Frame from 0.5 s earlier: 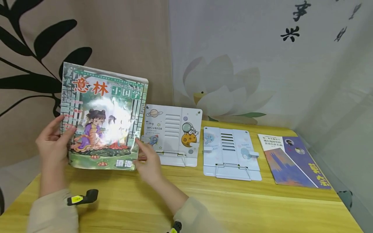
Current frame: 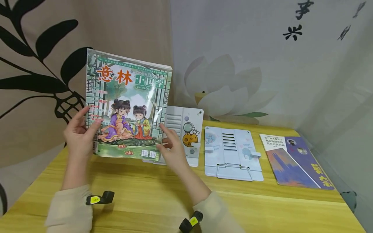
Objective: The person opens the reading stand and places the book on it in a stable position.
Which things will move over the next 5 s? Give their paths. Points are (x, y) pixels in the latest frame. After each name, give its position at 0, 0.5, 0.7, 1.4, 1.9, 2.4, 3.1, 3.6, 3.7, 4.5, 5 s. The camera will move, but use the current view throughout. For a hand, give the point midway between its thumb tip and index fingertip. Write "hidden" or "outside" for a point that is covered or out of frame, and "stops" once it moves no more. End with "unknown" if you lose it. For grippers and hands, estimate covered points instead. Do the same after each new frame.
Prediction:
green illustrated magazine: (128, 107) (147, 103) (146, 105) (149, 102) (149, 103) (151, 104) (148, 119) (147, 124) stops
left hand: (91, 114) (111, 113) (110, 109) (113, 105) (112, 105) (112, 106) (112, 121) (111, 124) (109, 123) (177, 158) (194, 175)
right hand: (154, 134) (174, 124) (174, 122) (173, 119) (174, 120) (172, 121) (170, 131) (175, 134) (179, 134) (228, 158) (237, 174)

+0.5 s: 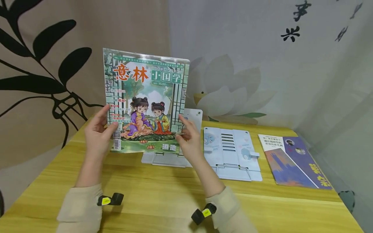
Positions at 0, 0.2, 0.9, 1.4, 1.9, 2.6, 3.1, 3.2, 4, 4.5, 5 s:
green illustrated magazine: (146, 104) (145, 106) (148, 102) (148, 104) (150, 104) (146, 120) (145, 125) stops
light blue reading stand: (230, 152) (230, 152) (230, 152) (230, 152) (230, 152) (230, 152) (230, 152) (230, 152) (230, 152) (230, 152) (211, 160)
left hand: (110, 114) (109, 110) (111, 106) (111, 106) (111, 107) (111, 122) (110, 125) (108, 124) (176, 159) (193, 175) (199, 179)
right hand: (174, 125) (174, 123) (173, 120) (173, 120) (172, 122) (170, 132) (174, 135) (178, 135) (227, 158) (236, 174) (234, 180)

